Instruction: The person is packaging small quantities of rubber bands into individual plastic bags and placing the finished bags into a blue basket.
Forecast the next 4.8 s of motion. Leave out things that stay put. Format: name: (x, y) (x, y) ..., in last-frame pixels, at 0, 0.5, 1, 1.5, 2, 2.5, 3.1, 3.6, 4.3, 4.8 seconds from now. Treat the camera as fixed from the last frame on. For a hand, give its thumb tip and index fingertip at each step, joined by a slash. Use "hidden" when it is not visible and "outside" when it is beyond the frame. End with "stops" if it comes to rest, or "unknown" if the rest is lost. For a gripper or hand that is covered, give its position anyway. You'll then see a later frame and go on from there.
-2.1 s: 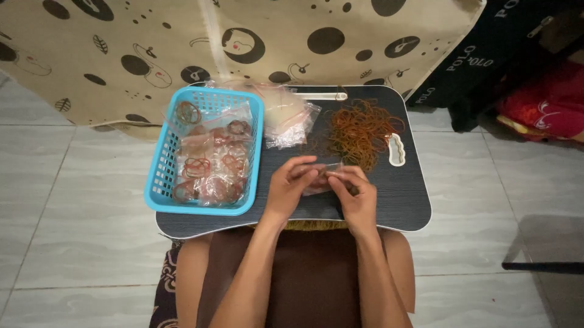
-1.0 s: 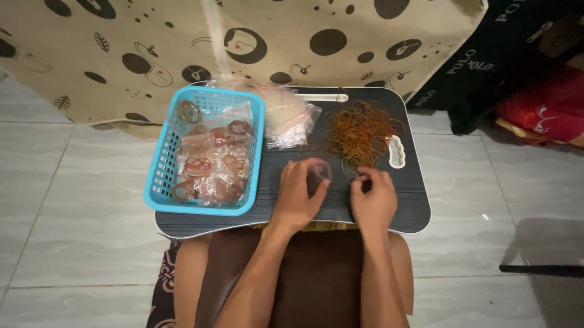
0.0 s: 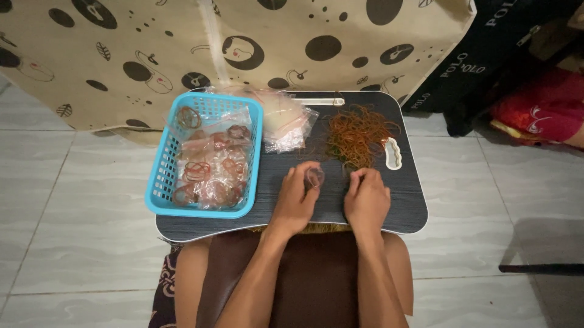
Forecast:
small clear zip bag: (314, 179) (317, 186) (316, 187) (316, 189) (319, 191) (320, 190) (321, 192) (315, 189) (326, 178) (321, 174)
rubber band: (354, 170) (363, 176) (354, 179) (320, 186) hidden hidden hidden hidden hidden hidden
left hand: (314, 188)/(317, 168) (327, 195)/(323, 176) (328, 189)/(324, 183) (321, 194)/(323, 184) (318, 197)/(326, 186) (319, 197)/(326, 184) (329, 196)/(331, 179) (327, 177)/(326, 174) (319, 175)/(326, 172) (334, 184)/(316, 159)
right hand: (355, 174)/(358, 178) (374, 171)/(364, 194) (353, 174)/(355, 175) (320, 187)/(318, 183) (322, 189)/(317, 206) (317, 189)/(312, 204) (339, 180)/(322, 185) (333, 178)/(334, 168) (340, 177)/(341, 174) (333, 180)/(339, 176)

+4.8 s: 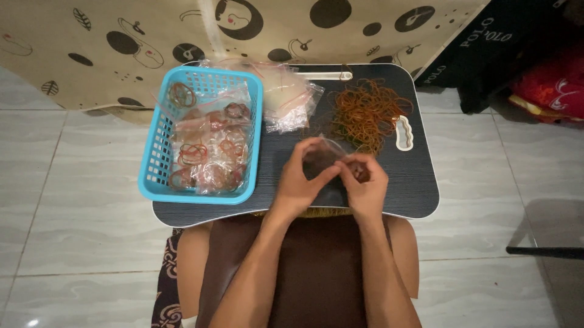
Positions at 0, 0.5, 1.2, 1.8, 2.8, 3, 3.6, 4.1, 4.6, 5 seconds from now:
small clear zip bag: (326, 157) (306, 162) (314, 169) (320, 174) (327, 176) (325, 176) (311, 169) (307, 199) (311, 247) outside
brown cushion with yellow fringe: (304, 272) (304, 272) (304, 272) (304, 272) (304, 272) (304, 272) (304, 272) (304, 272) (305, 325) outside
rubber band: hidden hidden (360, 169) (327, 174) hidden hidden hidden hidden hidden hidden
left hand: (340, 169)/(321, 140) (326, 162)/(313, 150) (331, 166)/(324, 159) (329, 178)/(329, 169) (326, 185)/(335, 180) (327, 180)/(334, 179) (327, 167)/(322, 170) (319, 194)/(315, 195) (327, 245)/(314, 245) outside
right hand: (339, 163)/(345, 158) (350, 162)/(351, 157) (356, 172)/(365, 175) (328, 179)/(327, 177) (331, 197)/(329, 197) (333, 195)/(319, 187) (328, 175)/(323, 168) (318, 206)/(319, 203) (298, 287)/(315, 276) outside

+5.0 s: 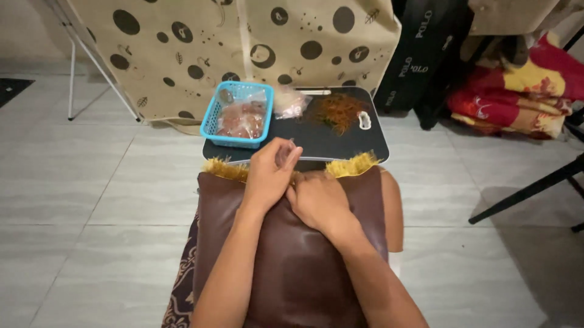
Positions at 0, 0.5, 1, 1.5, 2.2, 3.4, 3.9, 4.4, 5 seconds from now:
small clear zip bag: (286, 153) (282, 149) (313, 104) (298, 131) (303, 124) (297, 126) (300, 126) hidden hidden
brown cushion with yellow fringe: (290, 251) (294, 228) (298, 213) (300, 198) stops
rubber band: hidden hidden hidden (357, 117) (343, 118) hidden hidden hidden hidden
left hand: (304, 150)/(296, 152) (296, 143)/(292, 152) (326, 100)/(322, 103) (307, 123)/(308, 128) (314, 120)/(310, 121) (298, 129)/(300, 126) (303, 130)/(306, 127) (303, 138)/(309, 129) (307, 135)/(309, 130)
right hand: (286, 187)/(297, 188) (289, 180)/(304, 187) (297, 170)/(306, 178) (353, 116)/(358, 118) (343, 117)/(346, 117) (303, 129)/(297, 132) (308, 130)/(295, 123) (308, 140)/(307, 143) (309, 139)/(309, 141)

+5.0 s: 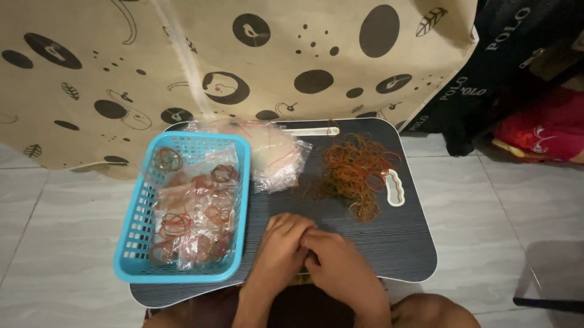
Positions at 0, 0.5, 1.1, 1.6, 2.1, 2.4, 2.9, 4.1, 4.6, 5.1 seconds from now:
small clear zip bag: hidden (290, 225) (289, 228) (292, 228) (295, 226) (294, 226) (301, 231) hidden (292, 229) (295, 230)
rubber band: hidden hidden (360, 219) (376, 205) (370, 201) (360, 205) (311, 224) hidden hidden hidden
left hand: (309, 243)/(313, 236) (307, 222)/(300, 224) (306, 220)/(299, 227) (305, 220)/(300, 228) (308, 221)/(302, 228) (309, 221)/(303, 229) (316, 230)/(308, 231) (296, 243)/(307, 226) (308, 223)/(301, 225) (310, 224)/(304, 229)
right hand: (314, 258)/(314, 261) (353, 207)/(348, 200) (361, 223)/(367, 223) (383, 205)/(382, 206) (376, 200)/(373, 200) (359, 206)/(367, 204) (318, 225)/(314, 223) (316, 252)/(302, 251) (333, 219)/(339, 208) (348, 214)/(356, 216)

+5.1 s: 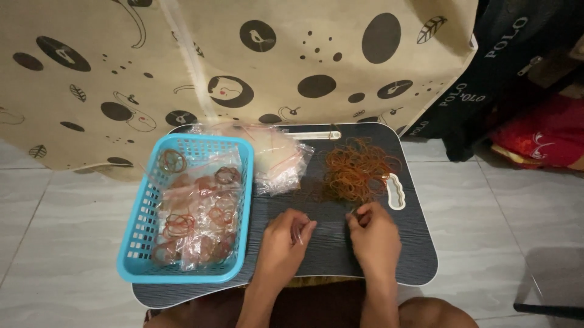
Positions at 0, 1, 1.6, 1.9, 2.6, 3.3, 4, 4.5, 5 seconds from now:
small clear zip bag: (298, 231) (298, 232) (299, 232) (299, 232) (304, 234) (312, 230) (302, 234) (307, 235) (314, 238)
rubber band: (354, 211) (359, 203) (350, 203) (344, 207) (311, 228) hidden hidden hidden hidden
left hand: (313, 226)/(306, 230) (313, 225)/(307, 231) (315, 227)/(307, 231) (315, 227)/(306, 231) (311, 232)/(310, 231) (311, 238)/(317, 235) (317, 233)/(320, 218) (319, 231)/(312, 225) (315, 227)/(314, 235)
right hand: (350, 216)/(358, 218) (357, 201)/(354, 206) (346, 207)/(351, 190) (341, 209)/(341, 208) (314, 233)/(315, 229) (300, 235)/(311, 259) (309, 239)/(307, 240) (315, 225)/(317, 222) (318, 219)/(319, 223)

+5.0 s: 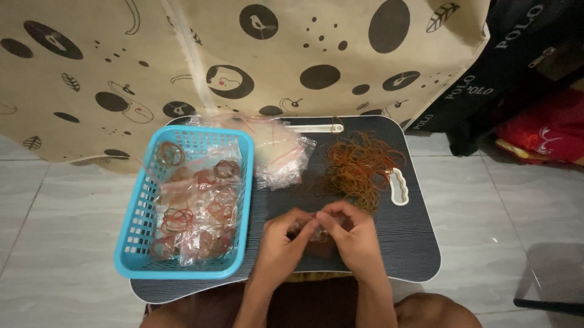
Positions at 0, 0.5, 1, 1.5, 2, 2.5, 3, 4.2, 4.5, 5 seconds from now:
left hand: (316, 222)/(315, 230) (308, 217)/(310, 222) (296, 212)/(301, 211) (294, 212)/(302, 214) (299, 213)/(301, 214) (303, 216)/(307, 213) (300, 214)/(304, 215) (301, 215)/(304, 218) (304, 217)/(312, 216) (305, 217)/(308, 223)
right hand: (320, 214)/(320, 218) (314, 219)/(315, 219) (310, 208)/(311, 208) (307, 211)/(305, 224) (314, 212)/(314, 218) (313, 214)/(313, 216) (311, 215)/(313, 217) (311, 216)/(311, 221) (319, 215)/(321, 223) (315, 215)/(317, 219)

